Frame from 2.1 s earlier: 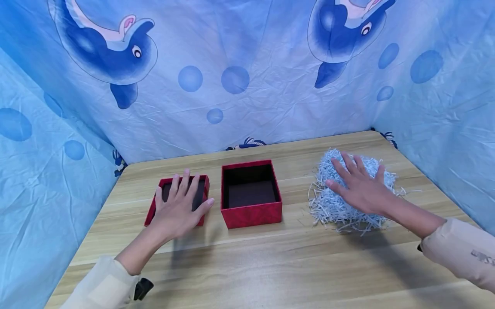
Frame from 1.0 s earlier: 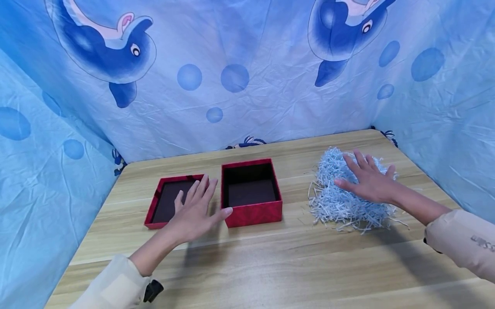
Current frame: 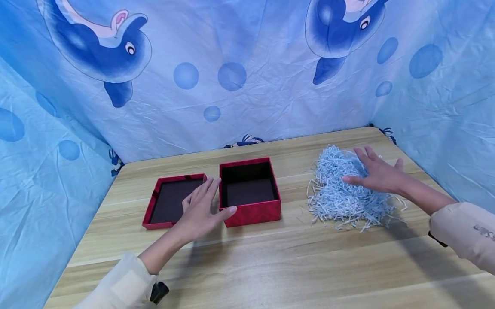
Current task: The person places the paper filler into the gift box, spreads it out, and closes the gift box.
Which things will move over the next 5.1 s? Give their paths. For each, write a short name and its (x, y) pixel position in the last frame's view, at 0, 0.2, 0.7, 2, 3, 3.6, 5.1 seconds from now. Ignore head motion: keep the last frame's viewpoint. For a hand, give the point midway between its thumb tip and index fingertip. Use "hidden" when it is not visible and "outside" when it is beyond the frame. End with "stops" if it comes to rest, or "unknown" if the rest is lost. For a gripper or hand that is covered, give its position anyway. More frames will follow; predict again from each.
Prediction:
light blue shredded paper filler: (350, 190) (350, 190) (350, 190) (350, 190) (346, 190) (343, 187) (341, 172)
right hand: (349, 162) (350, 161) (354, 160) (351, 165) (341, 183) (345, 179) (345, 157)

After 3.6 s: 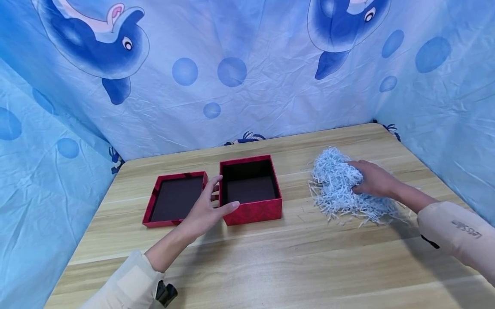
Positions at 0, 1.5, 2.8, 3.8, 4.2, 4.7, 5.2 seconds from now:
light blue shredded paper filler: (346, 185) (343, 170) (319, 160) (293, 153) (279, 149) (267, 151) (251, 161)
right hand: (348, 177) (348, 154) (324, 144) (297, 139) (284, 136) (272, 139) (255, 148)

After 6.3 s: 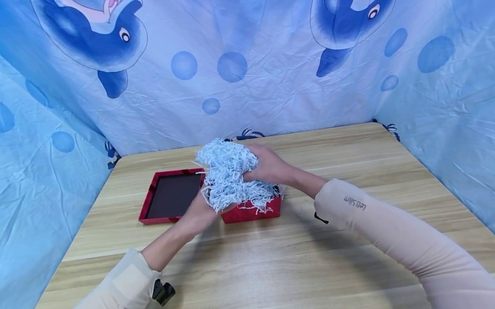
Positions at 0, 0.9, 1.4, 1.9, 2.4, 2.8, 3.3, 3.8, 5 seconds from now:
right hand: (232, 163) (231, 171) (230, 168) (224, 168) (223, 175) (223, 166) (223, 177) (229, 188) (230, 181)

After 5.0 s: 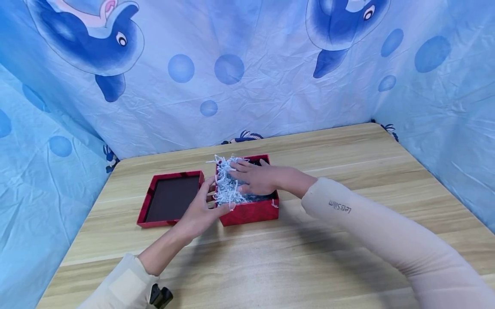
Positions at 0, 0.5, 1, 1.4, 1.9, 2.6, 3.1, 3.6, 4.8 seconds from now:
light blue shredded paper filler: (233, 185) (234, 187) (233, 185) (234, 186) (235, 187) (244, 184) stops
right hand: (227, 183) (219, 178) (222, 190) unknown

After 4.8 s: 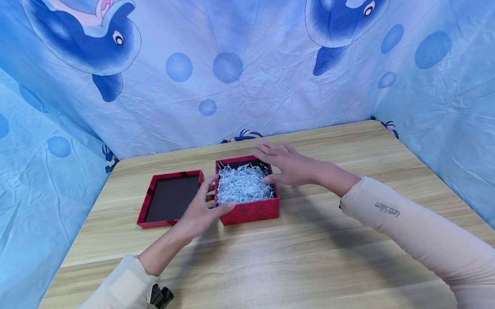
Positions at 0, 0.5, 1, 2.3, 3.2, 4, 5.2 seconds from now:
right hand: (254, 166) (271, 165) (285, 163) (318, 171) (321, 182) (328, 177) (325, 174)

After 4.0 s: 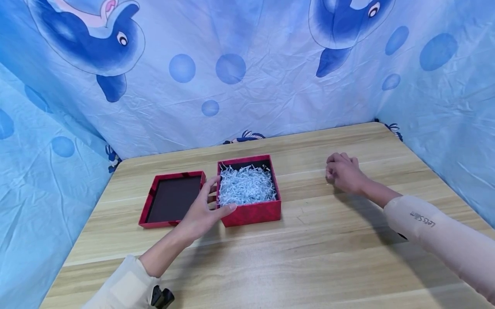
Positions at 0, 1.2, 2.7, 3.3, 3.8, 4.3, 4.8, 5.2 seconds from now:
light blue shredded paper filler: (247, 185) (247, 185) (247, 185) (247, 185) (247, 185) (247, 185) (247, 185) (236, 189)
single light blue paper strand: (329, 177) (334, 172) (306, 161) (273, 164) hidden hidden hidden hidden
right hand: (330, 179) (328, 176) (300, 163) (268, 168) (248, 182) (244, 185) (227, 181) (223, 192)

